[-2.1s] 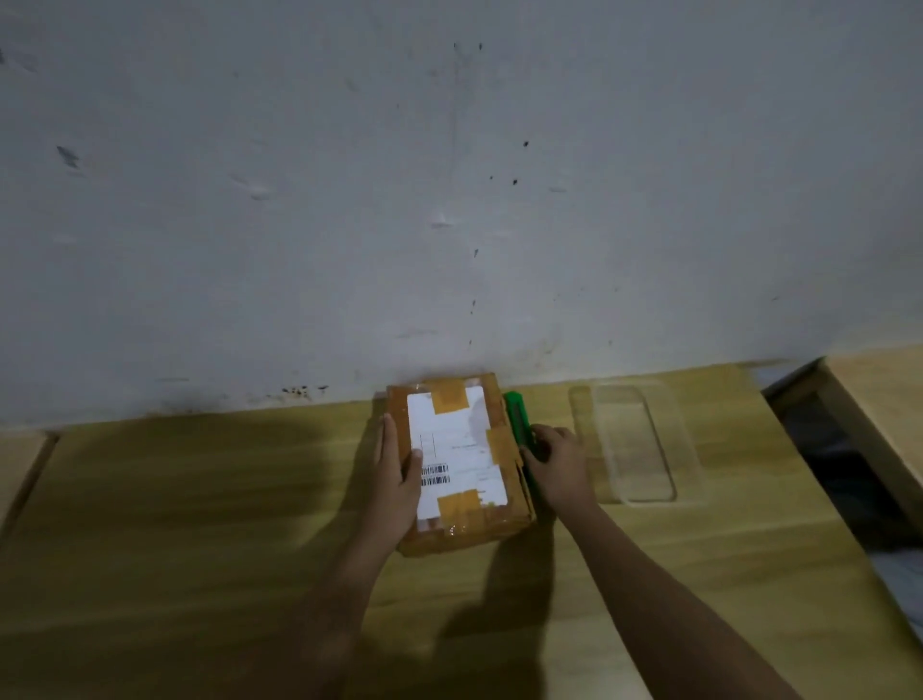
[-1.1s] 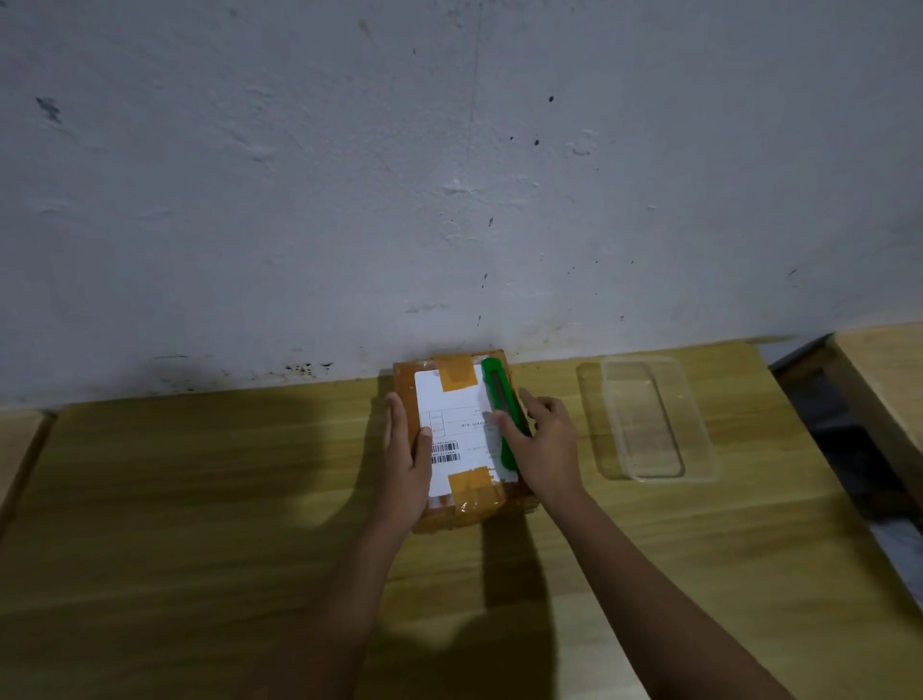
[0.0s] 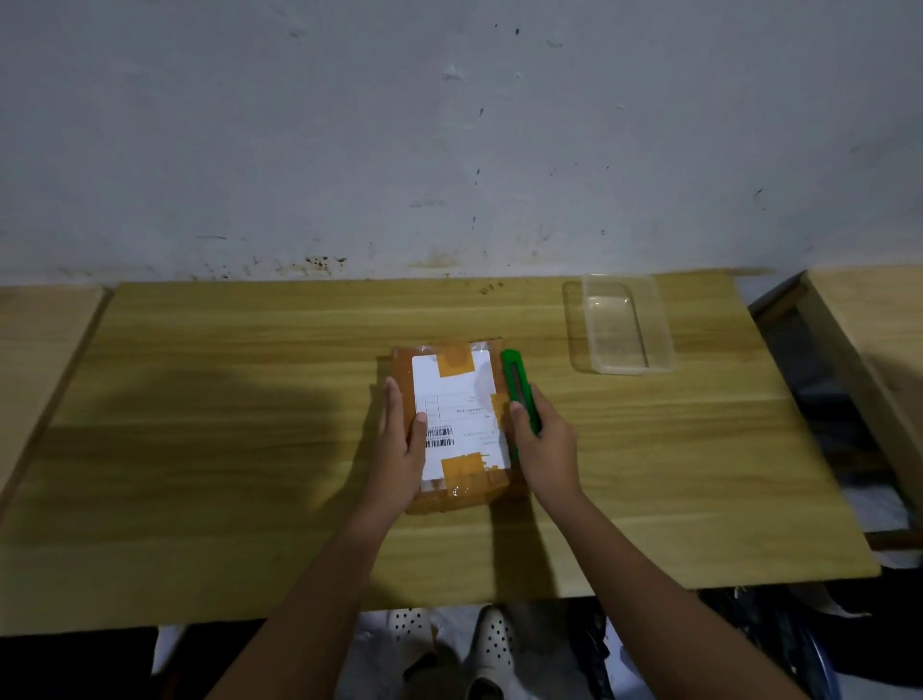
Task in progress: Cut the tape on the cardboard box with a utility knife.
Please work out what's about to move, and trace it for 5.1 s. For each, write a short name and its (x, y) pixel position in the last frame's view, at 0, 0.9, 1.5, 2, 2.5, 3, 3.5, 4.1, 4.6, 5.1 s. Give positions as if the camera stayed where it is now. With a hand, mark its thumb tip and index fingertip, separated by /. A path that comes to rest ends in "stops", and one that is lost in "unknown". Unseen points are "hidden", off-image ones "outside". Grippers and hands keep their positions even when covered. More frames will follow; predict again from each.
cardboard box with white label: (456, 423) (461, 423) (454, 415) (453, 409) (435, 404) (435, 383) stops
green utility knife: (521, 397) (554, 390) (551, 377) (543, 381) (539, 353) (512, 348) (513, 349) (505, 350) (512, 364) (539, 387)
left hand: (424, 413)/(392, 373) (422, 413)/(390, 372) (419, 398)/(392, 355) (408, 381)/(395, 345) (392, 405)/(332, 402) (380, 366)/(336, 348) (376, 371)/(336, 352) stops
right hand: (517, 401)/(524, 375) (555, 401)/(559, 369) (557, 385)/(564, 359) (545, 394)/(551, 377) (540, 361)/(538, 335) (520, 355)/(509, 321) (521, 357)/(507, 324) (518, 359)/(505, 324) (532, 382)/(515, 339) (552, 409)/(541, 362)

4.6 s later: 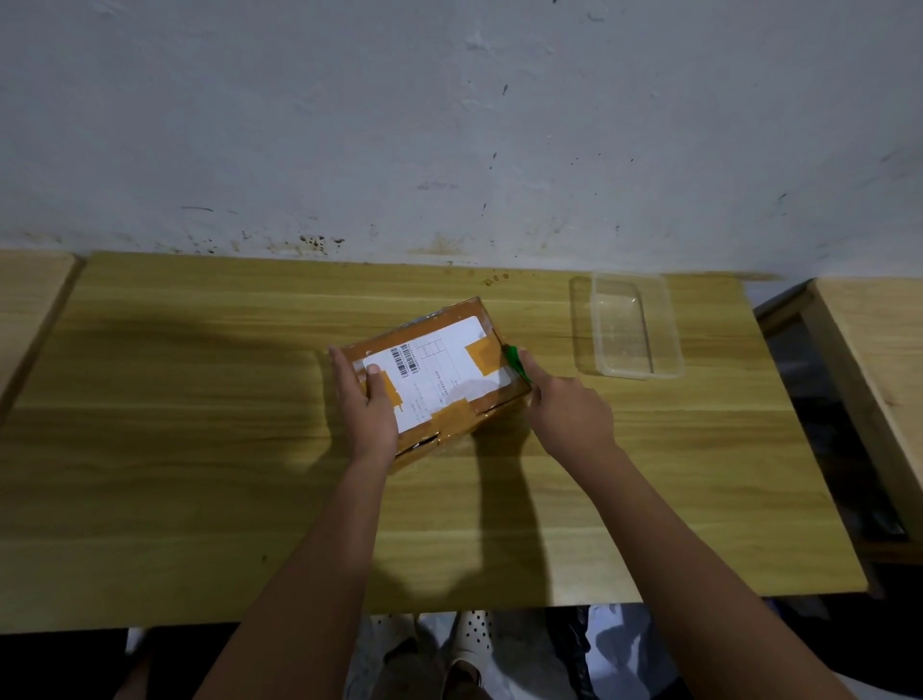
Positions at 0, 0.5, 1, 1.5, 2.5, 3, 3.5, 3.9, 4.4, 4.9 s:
cardboard box with white label: (436, 380) (436, 376) (440, 384) (465, 386) (459, 387) (459, 387) (462, 393) (461, 390) (460, 398) (463, 398)
green utility knife: (521, 367) (547, 392) (552, 391) (544, 388) (537, 407) (550, 440) (575, 451) (576, 456) (567, 460) (575, 455)
left hand: (372, 364)/(330, 343) (369, 368)/(330, 349) (385, 382)/(358, 356) (469, 440)/(396, 368) (471, 446)/(394, 371) (471, 443)/(391, 372) (463, 480)/(465, 383) (513, 464)/(477, 390) (484, 494)/(472, 389) (492, 492)/(472, 386)
right hand: (539, 386)/(523, 339) (559, 414)/(551, 365) (554, 402)/(554, 365) (550, 397)/(546, 361) (551, 418)/(528, 383) (561, 456)/(555, 412) (576, 452)/(582, 416) (576, 454)/(582, 418) (571, 461)/(574, 422) (578, 456)/(584, 420)

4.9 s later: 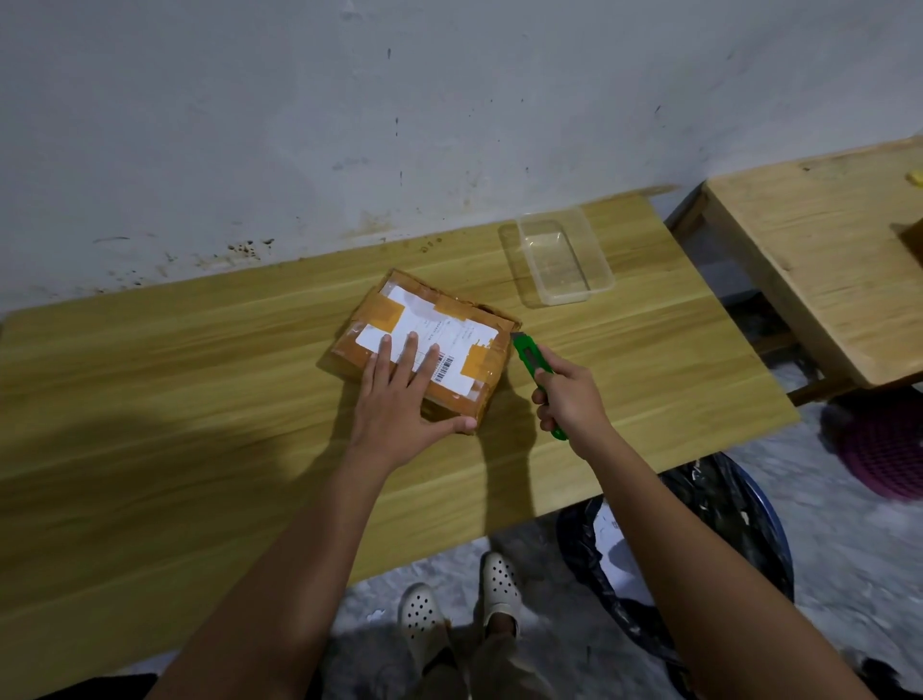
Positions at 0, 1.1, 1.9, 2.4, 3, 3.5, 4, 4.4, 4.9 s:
green utility knife: (539, 374) (539, 382) (529, 371) (530, 385) (526, 369) (523, 388) (525, 410) (553, 415) (532, 393)
left hand: (474, 422)/(433, 339) (476, 419)/(433, 337) (490, 405)/(434, 338) (484, 399)/(435, 333) (484, 399)/(435, 332) (485, 398)/(434, 331) (486, 399)/(434, 332) (479, 400)/(433, 333) (433, 378)/(354, 365)
right hand: (542, 373)/(540, 343) (539, 376)/(526, 346) (529, 377)/(528, 347) (532, 386)/(532, 353) (527, 371)/(526, 340) (527, 388)/(523, 357) (528, 409)/(521, 375) (554, 414)/(552, 379) (529, 392)/(536, 353)

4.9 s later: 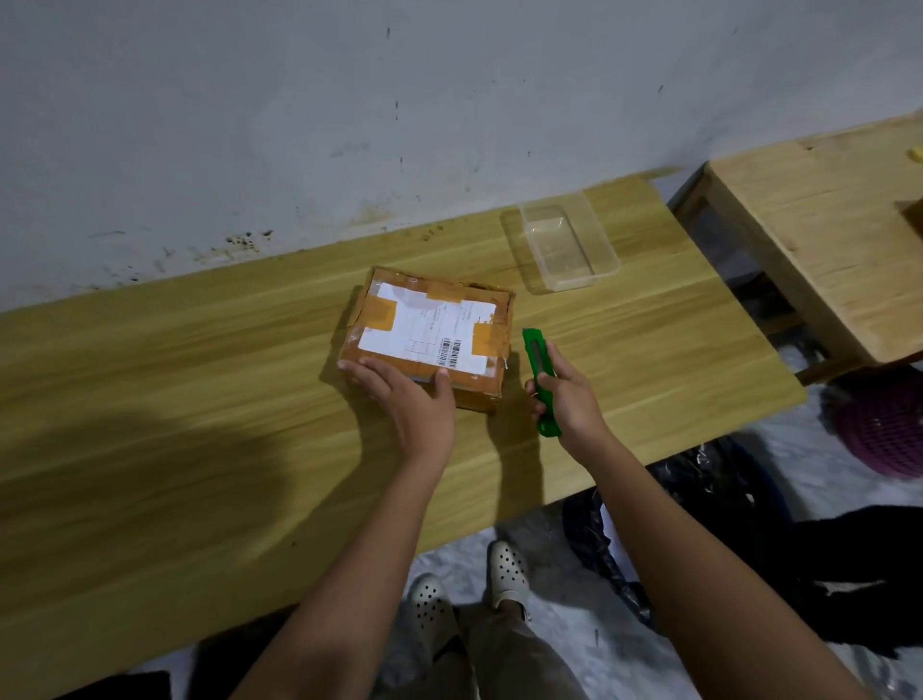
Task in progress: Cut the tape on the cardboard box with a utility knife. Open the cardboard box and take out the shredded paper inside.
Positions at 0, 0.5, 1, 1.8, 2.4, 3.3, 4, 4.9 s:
cardboard box with white label: (428, 336) (399, 318) (390, 308) (391, 297) (379, 325) (393, 355) (389, 361) (387, 334)
green utility knife: (541, 380) (534, 377) (521, 326) (444, 253) (456, 261) stops
left hand: (442, 367)/(361, 355) (370, 337)/(329, 319) (341, 323)/(315, 301) (362, 328)/(332, 314) (308, 321)/(304, 340) (369, 398)/(314, 359) (336, 366)/(291, 337) (316, 288)/(289, 265)
right hand: (540, 379)/(544, 339) (524, 385)/(531, 346) (524, 334)/(530, 316) (446, 234)/(445, 225) (448, 292)/(451, 277) (472, 347)/(473, 343) (470, 339)/(471, 309) (414, 253)/(420, 238)

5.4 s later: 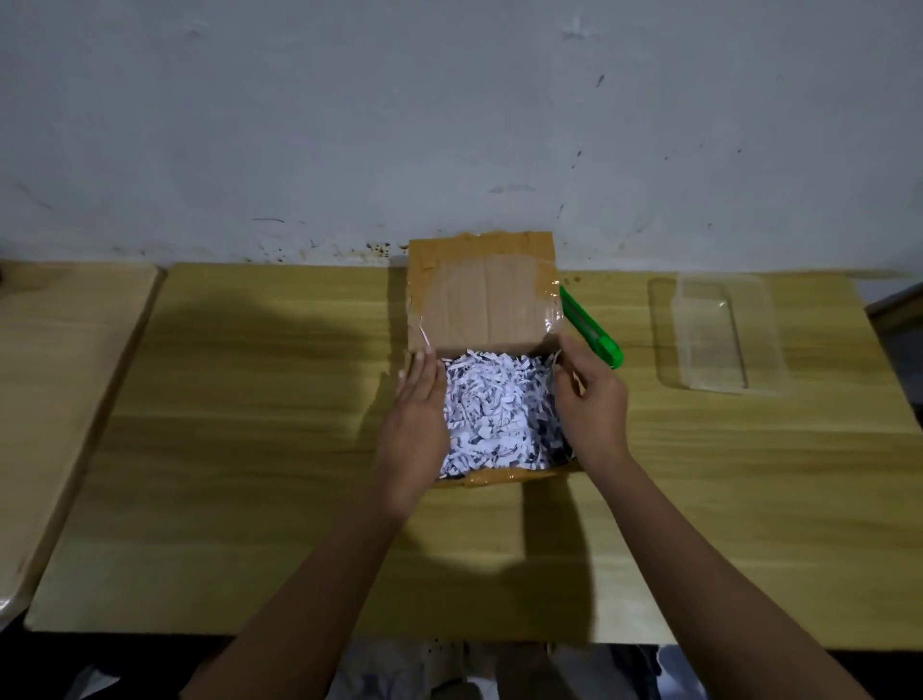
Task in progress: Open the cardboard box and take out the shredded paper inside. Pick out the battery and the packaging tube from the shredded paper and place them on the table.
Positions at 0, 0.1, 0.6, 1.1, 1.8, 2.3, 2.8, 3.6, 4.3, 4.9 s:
bundle of white shredded paper: (495, 413) (495, 413) (492, 403) (488, 409) (485, 415) (488, 411) (491, 394) (739, 394) (771, 487) (800, 494)
left hand: (428, 406)/(434, 345) (449, 415)/(446, 361) (472, 388)/(443, 358) (466, 373)/(452, 354) (469, 377)/(448, 360) (470, 367)/(455, 353) (466, 367)/(459, 343) (776, 366)/(778, 335) (822, 451)/(791, 425) (855, 475)/(835, 445)
right hand: (561, 367)/(561, 333) (544, 382)/(545, 350) (514, 385)/(537, 355) (500, 384)/(530, 354) (483, 384)/(495, 359) (491, 383)/(486, 359) (494, 379)/(494, 349) (798, 397)/(810, 362) (866, 478)/(875, 446) outside

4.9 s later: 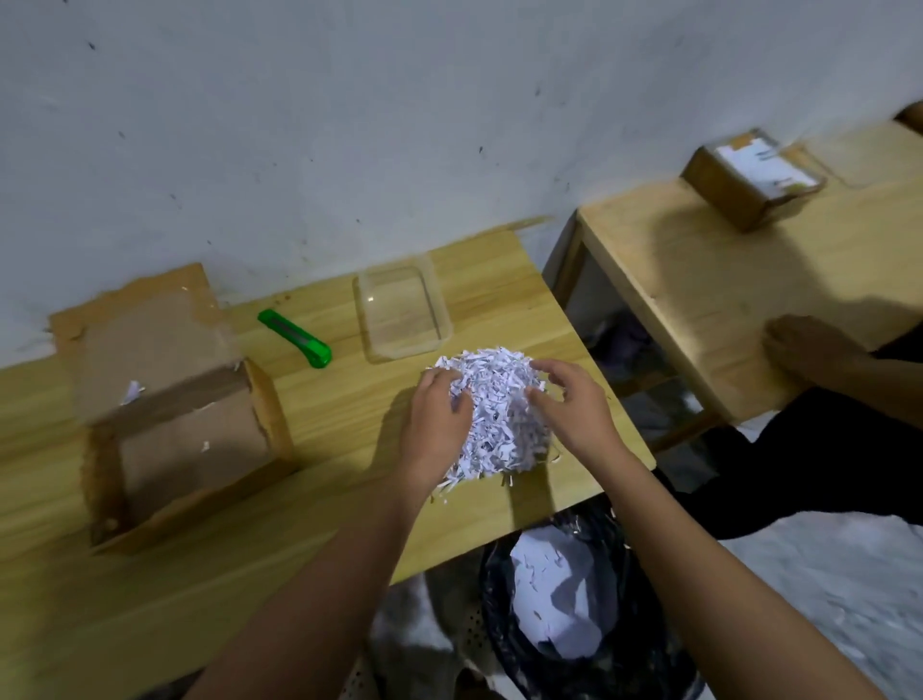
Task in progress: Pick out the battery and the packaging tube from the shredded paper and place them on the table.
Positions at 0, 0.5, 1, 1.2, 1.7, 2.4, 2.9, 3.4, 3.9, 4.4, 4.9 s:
cardboard box with white label: (176, 426) (176, 426) (206, 414) (206, 413) (213, 410) (208, 408) (208, 409) (206, 408) (194, 415) (167, 417) (167, 417)
bundle of white shredded paper: (492, 413) (487, 411) (487, 411) (487, 411) (487, 411) (487, 411) (487, 411) (487, 411) (487, 411) (487, 411) (472, 418)
small white paper scrap: (134, 391) (134, 391) (131, 396) (134, 425) (130, 445) (130, 445) (130, 445) (128, 464) hidden hidden hidden
left hand: (465, 384)/(460, 365) (268, 393)/(275, 375) (60, 423)/(48, 408) (73, 422)/(63, 394) (85, 428)/(73, 393) (85, 423)/(75, 386) (87, 424)/(81, 390) (84, 423)/(77, 387) (76, 423)/(72, 395) (371, 377)/(383, 354) (425, 413)/(424, 394)
right hand: (527, 384)/(529, 360) (378, 378)/(366, 359) (123, 396)/(96, 382) (150, 431)/(127, 424) (176, 437)/(169, 417) (208, 441)/(204, 415) (176, 465)/(157, 430) (151, 470)/(132, 465) (173, 459)/(161, 451) (470, 385)/(469, 374) (516, 392)/(514, 374)

